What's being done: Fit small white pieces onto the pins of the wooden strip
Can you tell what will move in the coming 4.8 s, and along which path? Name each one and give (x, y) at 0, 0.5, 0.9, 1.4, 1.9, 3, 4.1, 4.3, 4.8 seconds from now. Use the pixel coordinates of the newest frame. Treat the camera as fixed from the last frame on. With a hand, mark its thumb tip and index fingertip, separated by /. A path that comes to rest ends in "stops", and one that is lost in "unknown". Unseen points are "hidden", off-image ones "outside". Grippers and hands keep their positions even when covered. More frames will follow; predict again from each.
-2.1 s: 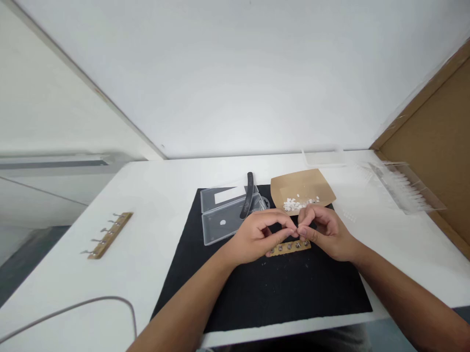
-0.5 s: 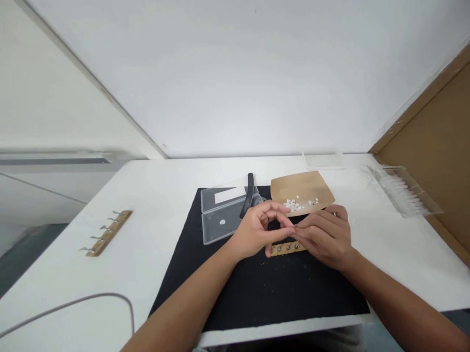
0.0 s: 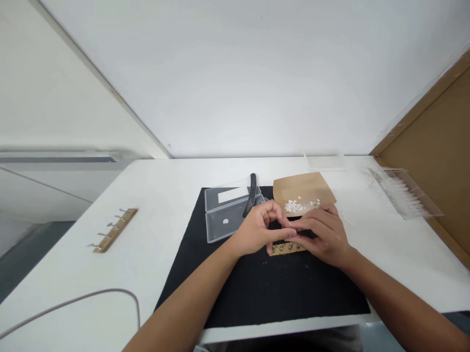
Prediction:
small clear nail tip: (293, 231) (282, 236) (272, 248) stops
left hand: (296, 234)/(280, 220) (269, 199)/(262, 201) (263, 206)/(258, 199) stops
right hand: (290, 231)/(292, 226) (279, 245)/(282, 231) (270, 258)/(273, 241) (270, 257)/(274, 242) (270, 256)/(275, 243) (273, 254)/(274, 252) (275, 259)/(276, 252) (277, 254)/(278, 251) (283, 247)/(278, 247)

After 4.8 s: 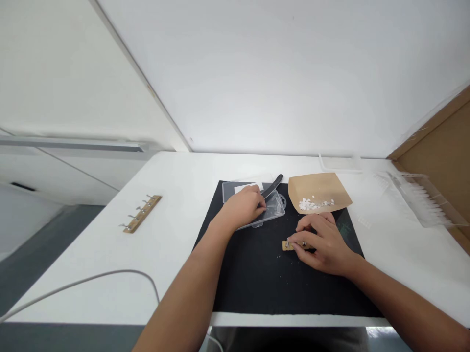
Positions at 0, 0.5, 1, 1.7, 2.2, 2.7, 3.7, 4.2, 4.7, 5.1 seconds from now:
black curved nail file: (269, 191) (269, 191) (269, 191) (269, 191) (269, 191) (270, 189) (316, 199) stops
small clear nail tip: hidden hidden (288, 203) (304, 217) (312, 211) (323, 206) (328, 205) (319, 203) (321, 201) (323, 203)
left hand: (263, 208)/(263, 210) (272, 208)/(272, 207) (286, 203)/(286, 203) (307, 221)/(295, 216) (301, 210)/(298, 203) (269, 196)/(262, 193) (302, 208)/(305, 207) stops
right hand: (297, 242)/(293, 241) (297, 242)/(293, 241) (306, 228)/(301, 222) (307, 223)/(304, 217) (318, 213)/(321, 217) (326, 203)/(327, 209) (330, 206)/(331, 209) (320, 206)/(319, 207) (324, 202)/(326, 207) (327, 203)/(323, 203)

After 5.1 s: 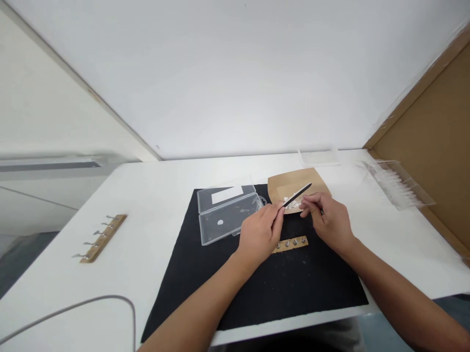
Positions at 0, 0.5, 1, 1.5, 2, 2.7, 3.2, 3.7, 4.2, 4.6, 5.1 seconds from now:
black curved nail file: (293, 198) (294, 199) (296, 198) (292, 200) (291, 199) (291, 200) (290, 198) (293, 197) (263, 192) stops
small clear nail tip: (302, 201) (299, 199) (301, 196) (293, 203) (292, 203) (291, 203) (291, 203) (291, 205) (295, 206) (290, 210) (294, 220)
left hand: (283, 212)/(285, 205) (285, 210)/(287, 205) (287, 211)/(289, 205) (285, 211)/(287, 207) (284, 210)/(286, 205) (284, 211)/(286, 206) (284, 211)/(286, 204) (284, 208)/(285, 204) (259, 197)/(258, 190) (288, 213)/(292, 213) (291, 219)/(294, 221)
right hand: (306, 200)/(303, 201) (302, 199)/(303, 203) (304, 197)/(306, 203) (297, 201)/(300, 207) (295, 201)/(300, 209) (297, 201)/(302, 208) (295, 200)/(300, 207) (294, 201)/(299, 209) (297, 205)/(303, 210) (294, 212)/(302, 217) (294, 224)/(305, 230)

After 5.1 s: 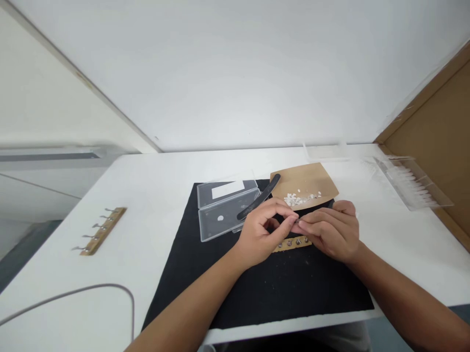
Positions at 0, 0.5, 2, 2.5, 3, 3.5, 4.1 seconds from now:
small clear nail tip: (298, 219) (297, 224) (279, 241) stops
left hand: (295, 218)/(298, 220) (297, 225)/(299, 223) (270, 205)/(271, 214) (270, 206)/(271, 213) (271, 207)/(273, 215) (266, 204)/(268, 216) (245, 188)/(245, 195)
right hand: (298, 223)/(309, 230) (296, 226)/(306, 232) (276, 254)/(283, 239) (275, 256)/(283, 236) (275, 251)/(282, 236) (276, 260)/(281, 237) (278, 244)/(289, 246)

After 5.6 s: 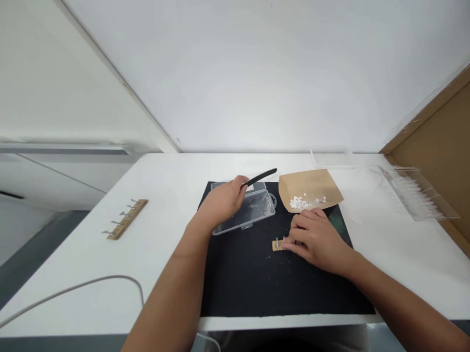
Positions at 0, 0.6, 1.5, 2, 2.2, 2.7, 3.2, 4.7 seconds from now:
black curved nail file: (253, 180) (252, 186) (255, 184) (256, 181) (257, 181) (260, 180) (285, 177) (302, 188)
left hand: (246, 187)/(247, 184) (251, 205)/(248, 208) (261, 202)/(255, 201) (265, 200)/(256, 199) (265, 199)/(256, 201) (257, 195)/(252, 200) (290, 209)/(291, 214) (300, 215)/(305, 213)
right hand: (283, 243)/(293, 244) (283, 243)/(293, 244) (283, 244)/(292, 244) (303, 215)/(299, 214) (306, 211)/(302, 210) (308, 214)/(303, 214) (295, 229)/(297, 213) (305, 210)/(309, 215)

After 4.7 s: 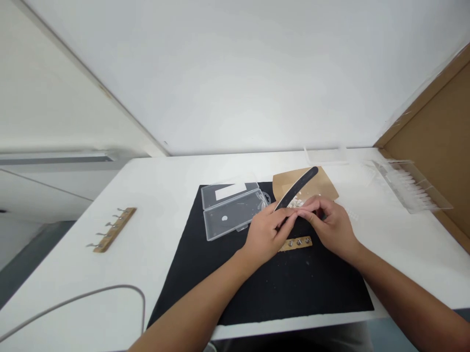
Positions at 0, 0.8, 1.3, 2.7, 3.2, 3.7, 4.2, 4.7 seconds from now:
black curved nail file: (295, 189) (300, 199) (299, 194) (300, 191) (302, 193) (300, 192) (301, 192) (250, 182)
small clear nail tip: (297, 211) (306, 199) (301, 196) (300, 198) (305, 195) (302, 196) (296, 201) (298, 203)
left hand: (295, 216)/(300, 213) (290, 211)/(295, 203) (291, 210)/(296, 201) (288, 208)/(294, 197) (290, 210)/(296, 199) (290, 209)/(296, 199) (288, 209)/(293, 198) (250, 191)/(248, 184)
right hand: (300, 210)/(304, 215) (310, 201)/(307, 203) (304, 199)/(305, 202) (303, 199)/(308, 207) (305, 198)/(310, 206) (302, 199)/(307, 208) (298, 204)/(303, 212) (302, 205)/(306, 211)

